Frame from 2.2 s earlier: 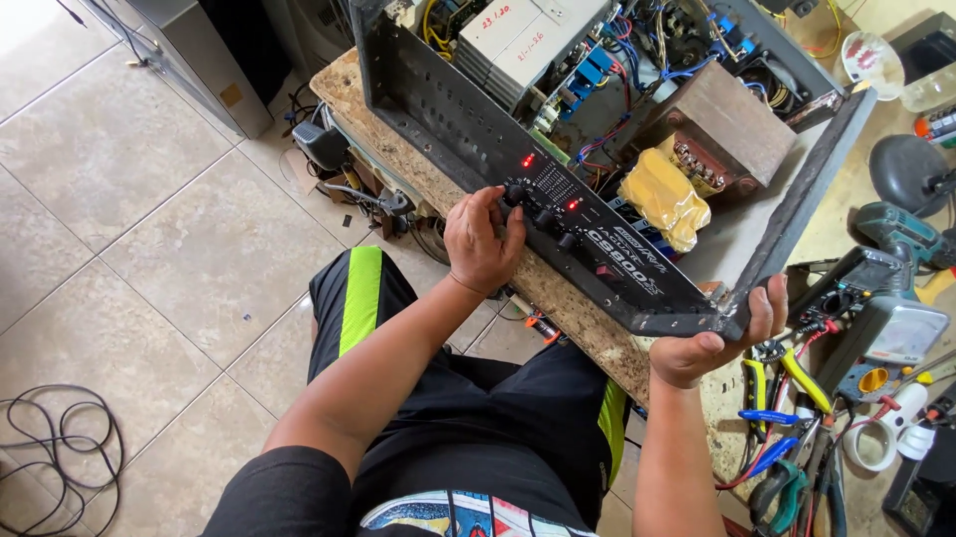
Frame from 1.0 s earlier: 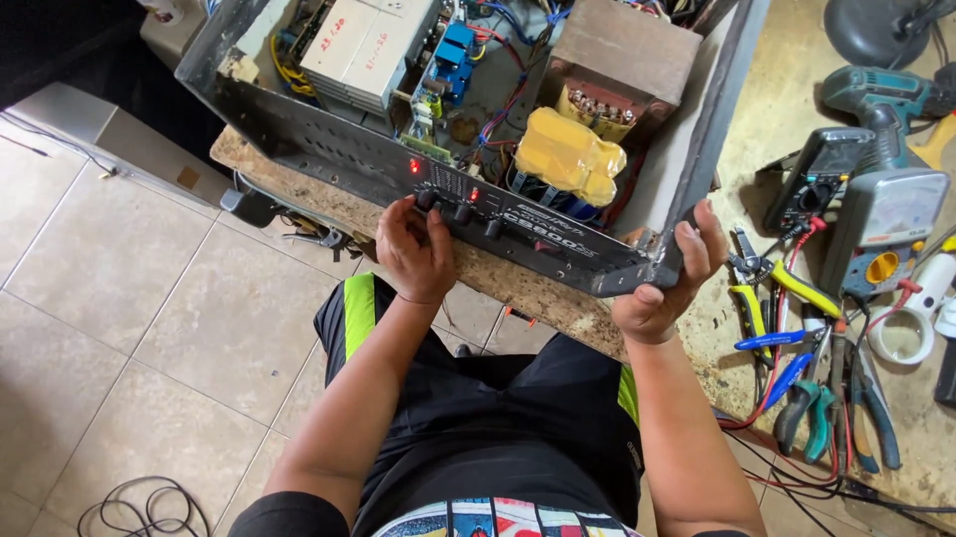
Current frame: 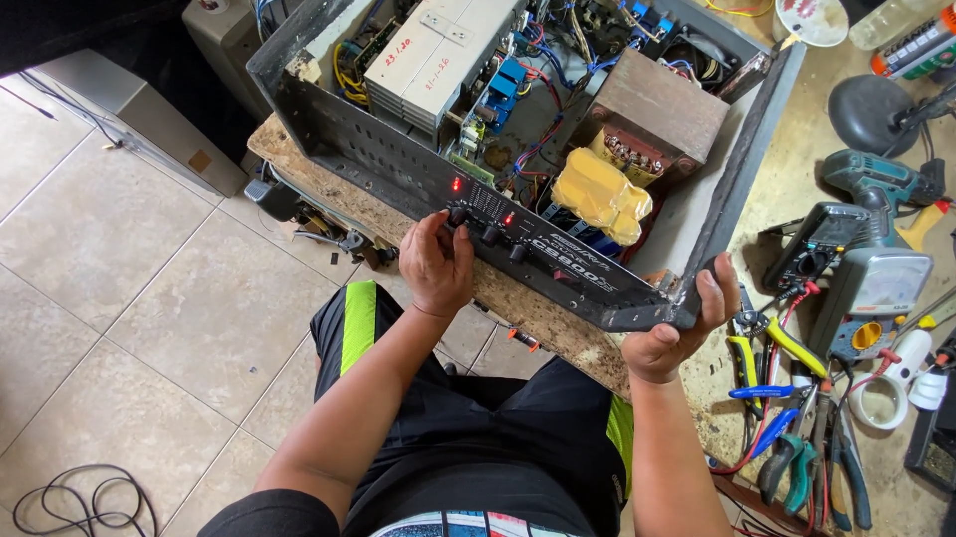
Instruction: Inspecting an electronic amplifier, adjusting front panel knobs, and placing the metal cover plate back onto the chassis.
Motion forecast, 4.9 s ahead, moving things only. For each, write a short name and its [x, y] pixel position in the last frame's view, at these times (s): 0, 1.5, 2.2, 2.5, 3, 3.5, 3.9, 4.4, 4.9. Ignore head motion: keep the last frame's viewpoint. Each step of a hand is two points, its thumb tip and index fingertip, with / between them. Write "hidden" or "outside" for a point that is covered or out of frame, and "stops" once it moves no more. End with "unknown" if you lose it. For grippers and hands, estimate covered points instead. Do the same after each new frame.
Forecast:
black amplifier control knob: [457, 215] [460, 223] [458, 228] [458, 228] [457, 229] [450, 234] stops
left hand: [461, 228]/[446, 214] [463, 236]/[448, 222] [461, 242]/[444, 229] [461, 242]/[444, 229] [461, 242]/[444, 228] [454, 249]/[438, 233] stops
right hand: [671, 342]/[701, 277] outside outside outside outside outside outside outside outside

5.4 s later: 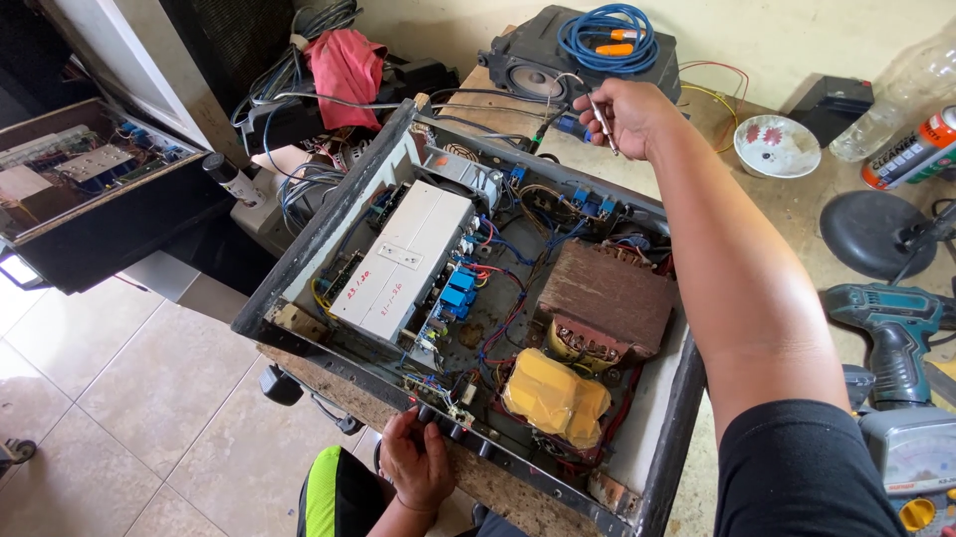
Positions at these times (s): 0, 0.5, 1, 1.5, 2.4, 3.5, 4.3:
right hand: [597, 97]/[577, 111] [602, 105]/[587, 99] [599, 104]/[600, 103] [592, 107]/[590, 106] [596, 91]/[588, 106] [599, 91]/[595, 82] [604, 90]/[602, 95]

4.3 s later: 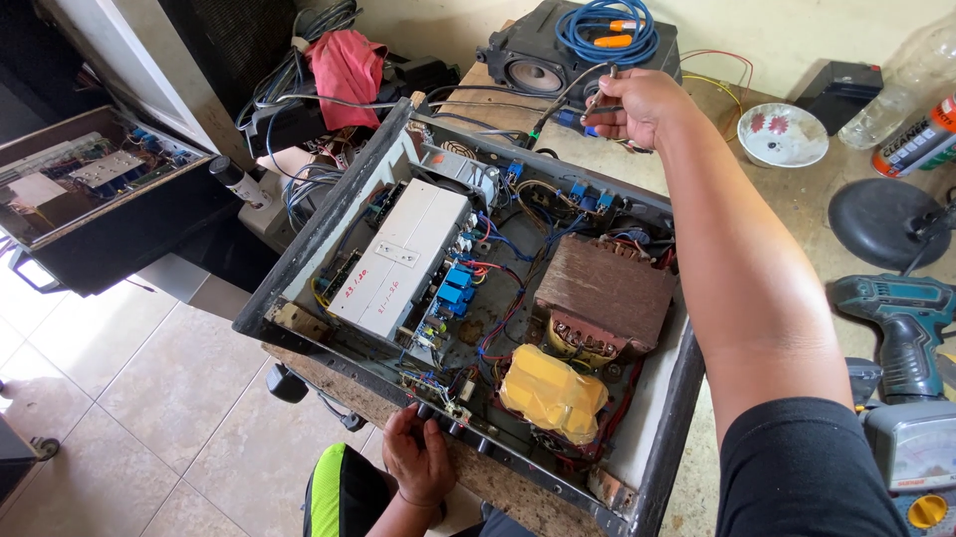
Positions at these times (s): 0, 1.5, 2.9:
audio cable with metal jack plug: [603, 109] [600, 112] [574, 148]
right hand: [601, 82]/[599, 87] [595, 90]/[594, 88] [621, 93]/[615, 96]

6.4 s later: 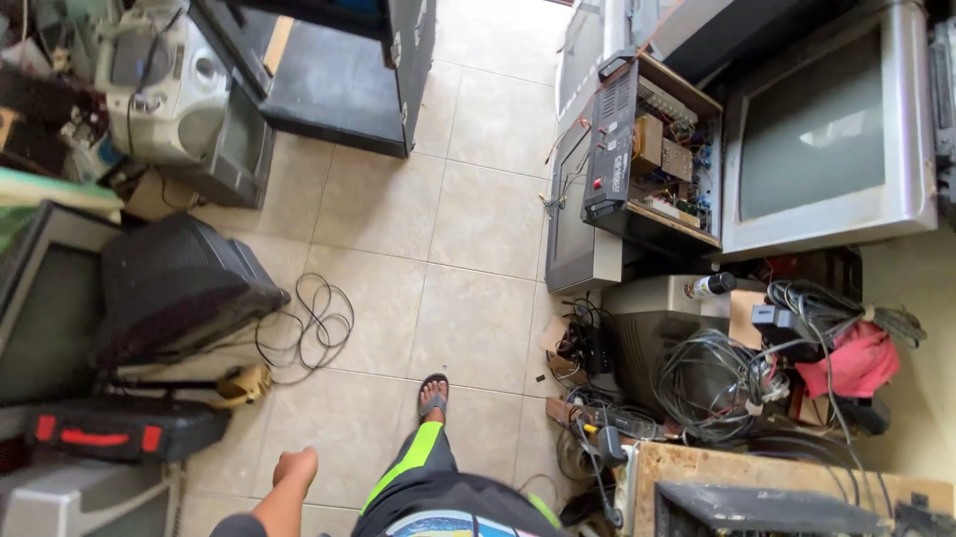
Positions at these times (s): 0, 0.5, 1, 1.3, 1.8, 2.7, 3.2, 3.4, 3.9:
left hand: [306, 450]/[293, 460] [355, 316]/[355, 324] [330, 95]/[331, 104] outside outside outside outside outside outside

